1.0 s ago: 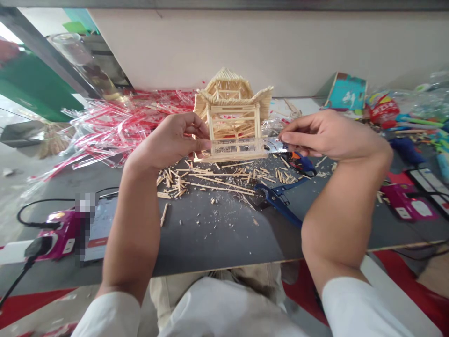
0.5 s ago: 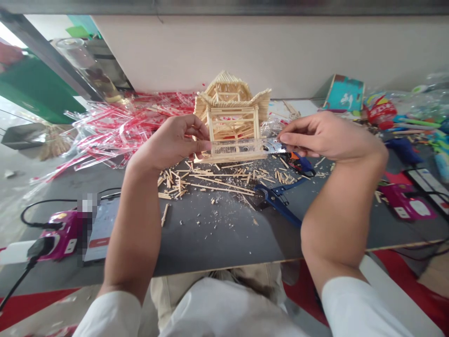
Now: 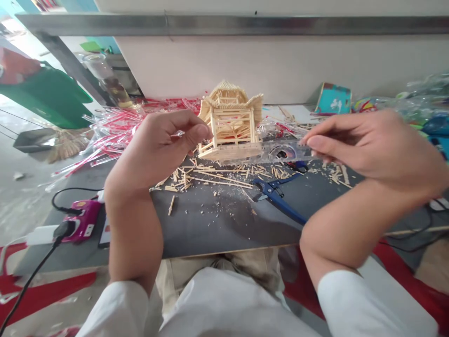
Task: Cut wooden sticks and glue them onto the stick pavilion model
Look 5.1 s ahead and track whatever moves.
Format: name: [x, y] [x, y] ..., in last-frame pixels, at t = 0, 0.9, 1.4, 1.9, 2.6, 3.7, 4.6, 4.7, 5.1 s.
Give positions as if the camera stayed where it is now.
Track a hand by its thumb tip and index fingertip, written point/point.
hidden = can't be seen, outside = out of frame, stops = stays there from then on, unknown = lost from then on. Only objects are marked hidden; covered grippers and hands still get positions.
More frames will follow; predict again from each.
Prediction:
clear plastic ruler: [258, 152] [233, 221] [228, 219] [220, 206] [217, 206] [231, 220] [231, 204] [231, 205] [228, 206]
thin wooden stick: hidden [227, 184] [222, 182] [222, 198] [223, 195] [233, 198] hidden hidden hidden
left hand: [206, 131]/[209, 140] [214, 195]/[212, 198] [212, 183]/[211, 183] [206, 176]/[200, 180] [204, 175]/[197, 175] [216, 187]/[212, 186] [215, 182]/[215, 183] stops
right hand: [302, 142]/[300, 145] [236, 180]/[239, 183] [235, 182]/[235, 183] [224, 204]/[225, 201] [242, 167]/[237, 164] [240, 169]/[239, 170] [213, 187]/[221, 195] [214, 187]/[219, 189] [215, 186]/[216, 188]

